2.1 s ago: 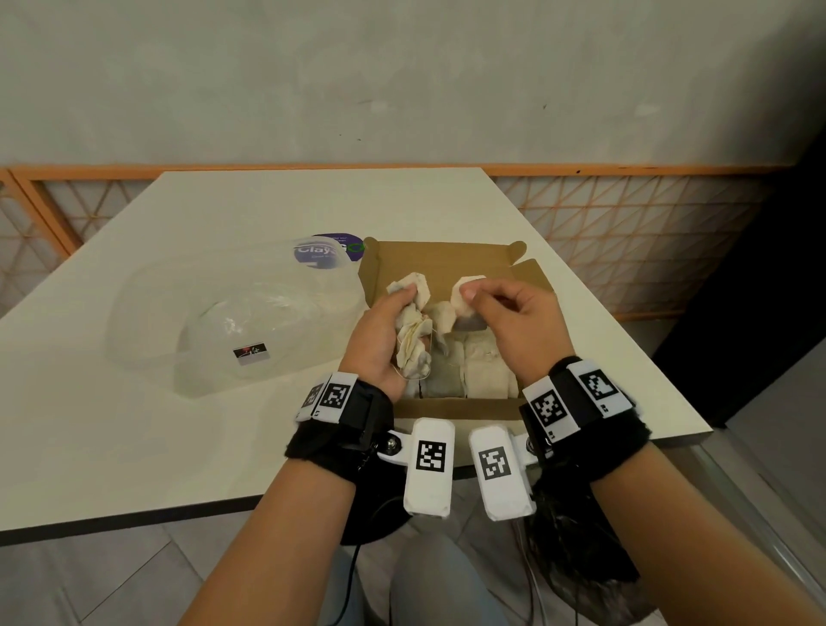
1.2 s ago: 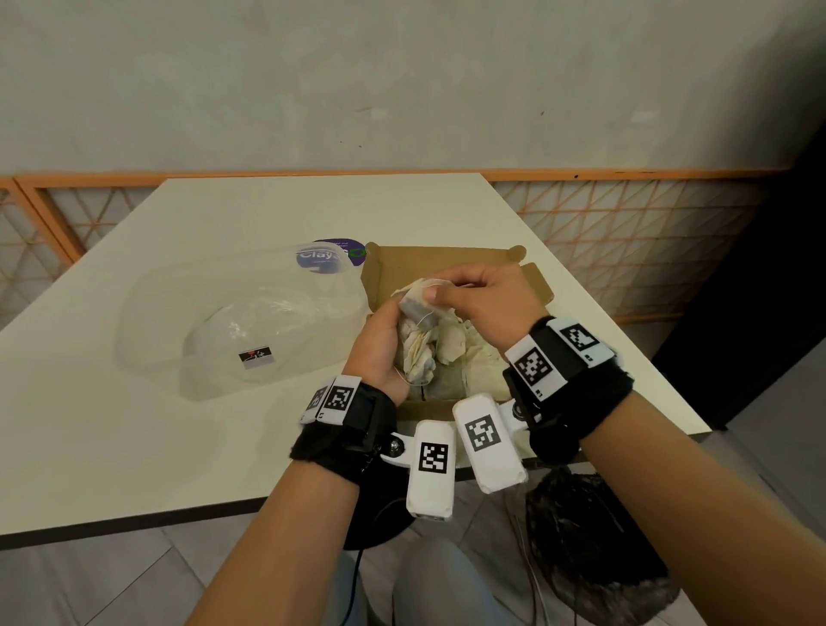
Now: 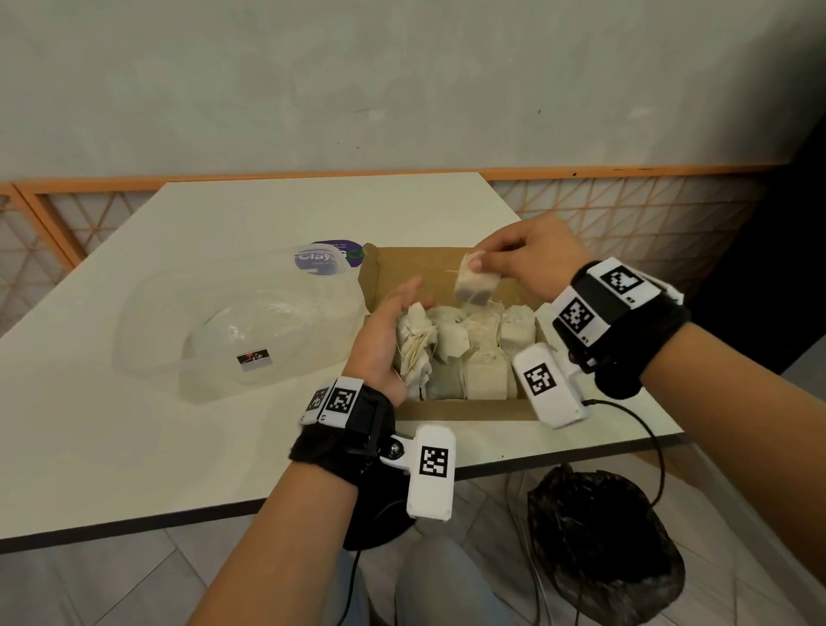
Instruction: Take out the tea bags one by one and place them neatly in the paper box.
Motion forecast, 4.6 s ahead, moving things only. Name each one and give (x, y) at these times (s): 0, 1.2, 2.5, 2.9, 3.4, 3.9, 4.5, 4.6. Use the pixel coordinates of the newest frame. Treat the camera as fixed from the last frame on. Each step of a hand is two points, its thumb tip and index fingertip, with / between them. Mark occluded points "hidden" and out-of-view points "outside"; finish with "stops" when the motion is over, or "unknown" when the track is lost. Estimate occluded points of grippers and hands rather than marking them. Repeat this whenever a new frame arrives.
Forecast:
bunch of tea bags: (416, 346) (412, 343) (412, 348) (423, 358) (420, 353) (401, 337) stops
small white tea bag: (475, 280) (410, 278) (427, 280) (448, 296) (465, 295) (527, 337) (518, 344) (519, 347)
left hand: (417, 288)/(427, 275) (410, 288)/(422, 292) (420, 297)/(430, 306) (441, 306)/(446, 306) (436, 301)/(438, 296) (404, 284)/(408, 283) stops
right hand: (469, 263)/(466, 256) (448, 339)/(432, 311) (473, 262)/(471, 264) (456, 268)/(456, 274) (466, 284)/(468, 276) (533, 330)/(541, 321) (525, 334)/(527, 321) (528, 330)/(525, 313)

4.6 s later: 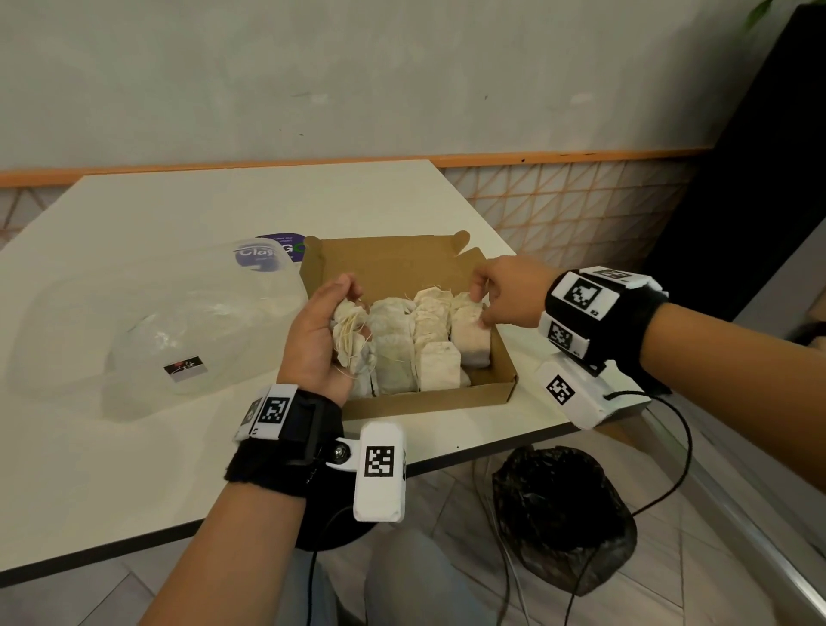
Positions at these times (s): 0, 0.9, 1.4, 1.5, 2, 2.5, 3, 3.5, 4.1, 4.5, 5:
bunch of tea bags: (348, 334) (350, 334) (352, 317) (359, 310) (370, 318) (362, 314) (371, 321) (366, 320) (364, 319) (357, 323) (368, 326)
white tea bag: hidden hidden hidden hidden hidden hidden (415, 291) (425, 291) (441, 282) (411, 284) (395, 293)
left hand: (348, 279)/(354, 279) (349, 280)/(354, 280) (331, 272)/(362, 280) (346, 265)/(385, 279) (382, 279)/(395, 287) (363, 278)/(380, 283) (371, 282)/(383, 287) (366, 286)/(372, 287) (363, 286)/(370, 289) (361, 288)/(365, 287) (397, 295)/(389, 292)
right hand: (479, 318)/(476, 301) (458, 363)/(446, 370) (345, 357)/(358, 326) (353, 329)/(357, 301) (373, 327)/(378, 309) (397, 318)/(390, 289) (428, 290)/(430, 289) (438, 301)/(441, 265) (460, 272)/(449, 264) (419, 281)/(416, 282) (405, 288)/(396, 299)

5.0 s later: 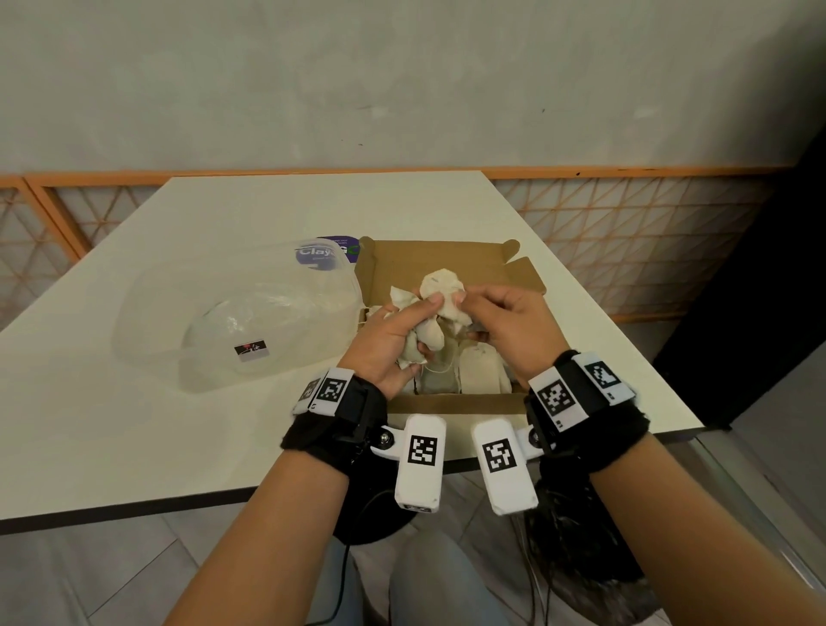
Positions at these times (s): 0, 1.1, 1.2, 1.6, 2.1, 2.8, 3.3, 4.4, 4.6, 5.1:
white tea bag: (444, 296) (473, 305) (468, 310) (459, 314) (450, 305) (459, 288) (459, 303) (443, 300) stops
left hand: (445, 298)/(437, 295) (427, 291)/(431, 285) (425, 297)/(431, 285) (438, 309)/(436, 303) (428, 290)/(434, 300) (427, 287)/(430, 299) (435, 295)/(434, 300) (424, 284)/(434, 296) (421, 283)/(429, 297) (420, 293)/(429, 287)
right hand: (454, 291)/(445, 302) (473, 294)/(477, 286) (470, 299)/(473, 291) (460, 301)/(458, 297) (448, 293)/(452, 284) (456, 269)/(458, 264) (450, 284)/(452, 274) (431, 292)/(436, 276) (433, 286)/(447, 280) (438, 280)/(438, 265)

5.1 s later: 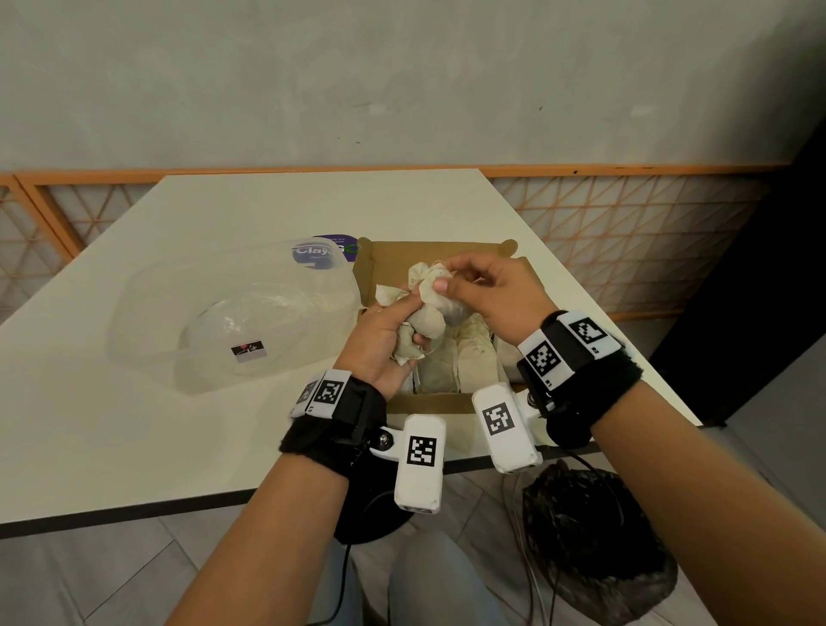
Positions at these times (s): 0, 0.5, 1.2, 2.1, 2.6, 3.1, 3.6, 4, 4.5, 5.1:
white tea bag: (443, 293) (459, 273) (449, 285) (445, 287) (446, 289) (505, 313) (521, 366) (516, 366) (516, 366) hidden
left hand: (419, 292)/(428, 287) (409, 280)/(422, 287) (439, 302)/(445, 306) (448, 284)/(455, 302) (443, 302)/(443, 301) (442, 306)/(446, 301) (435, 300)/(440, 299) (433, 299)/(439, 298) (420, 290)/(428, 297) (418, 286)/(428, 300)
right hand: (437, 279)/(437, 264) (453, 252)/(448, 247) (440, 268)/(439, 269) (440, 266)/(450, 272) (445, 275)/(448, 287) (491, 301)/(502, 299) (513, 362)/(513, 346) (528, 335)/(519, 324) (522, 359)/(510, 364) (450, 312)/(453, 314)

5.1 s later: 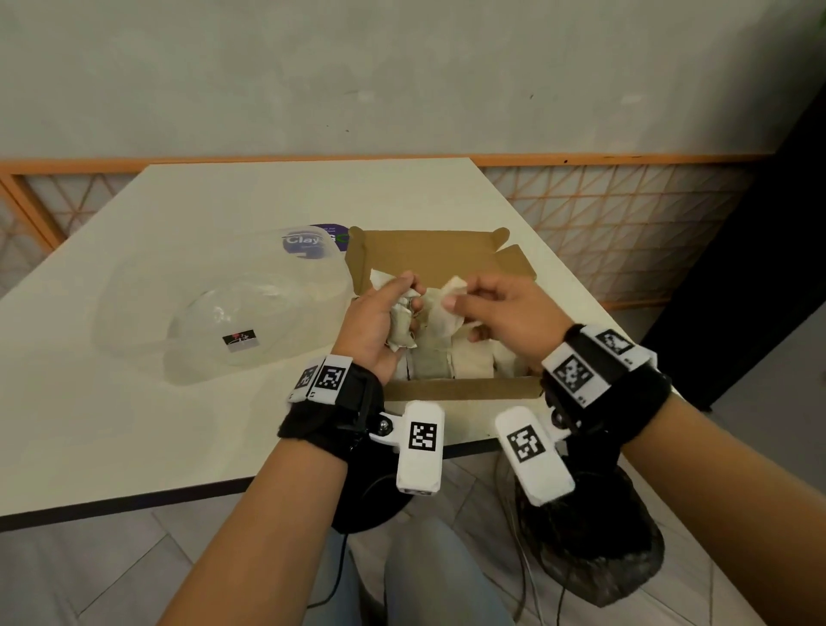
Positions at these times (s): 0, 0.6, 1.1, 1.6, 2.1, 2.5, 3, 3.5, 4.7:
bunch of tea bags: (399, 316) (413, 320) (412, 320) (411, 321) (401, 320) (401, 320) (399, 309) (400, 304) (389, 303)
small white tea bag: (443, 310) (449, 289) (445, 290) (453, 290) (530, 350) (514, 353) stops
flat greenish tea bag: hidden hidden hidden hidden hidden hidden hidden (445, 279) (443, 338)
left hand: (411, 273)/(421, 287) (442, 287)/(439, 286) (448, 299)/(438, 293) (438, 284)/(441, 288) (418, 276)/(424, 286) (416, 277)/(421, 286) (382, 266)/(416, 279) (386, 260)/(414, 275) (397, 267)/(406, 267)
right hand: (444, 299)/(447, 300) (451, 282)/(447, 272) (457, 260)/(451, 250) (447, 275)/(454, 276) (516, 345)/(512, 334) (507, 343)/(511, 330) (441, 317)/(453, 308) (443, 285)/(447, 273) (452, 333)/(447, 317)

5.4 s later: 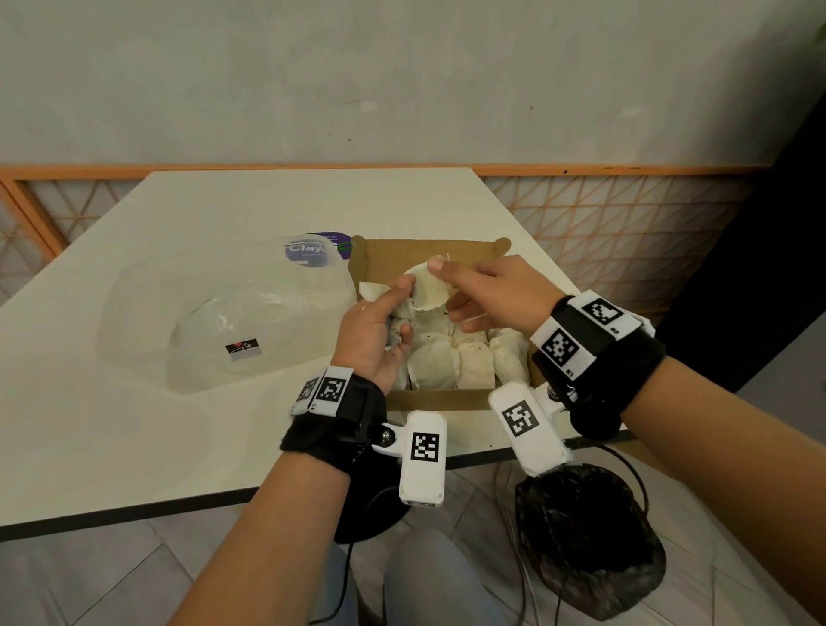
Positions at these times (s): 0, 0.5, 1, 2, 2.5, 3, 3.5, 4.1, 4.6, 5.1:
flat greenish tea bag: (430, 285) (437, 274) (435, 364) (437, 368) (437, 368) hidden hidden hidden hidden hidden
flat greenish tea bag: hidden hidden hidden (410, 298) (424, 298) (444, 339) (439, 362) (437, 372) stops
pale tea bag with string: hidden hidden hidden hidden (397, 281) (383, 282) (384, 279) (419, 314) (424, 326) (387, 362)
left hand: (410, 283)/(415, 282) (409, 280)/(407, 286) (386, 274)/(399, 285) (402, 279)/(422, 280) (429, 302)/(430, 288) (406, 280)/(407, 285) (394, 267)/(401, 278) (432, 304)/(444, 315) (387, 292)/(390, 301) (367, 300)/(371, 303)
right hand: (429, 264)/(442, 289) (447, 267)/(446, 268) (445, 364)/(446, 365) (415, 294)/(411, 298) (421, 284)/(433, 255) (449, 347)/(460, 344) (442, 377)/(453, 364) (417, 293)/(421, 295) (433, 307)/(440, 309) (382, 345)/(381, 342)

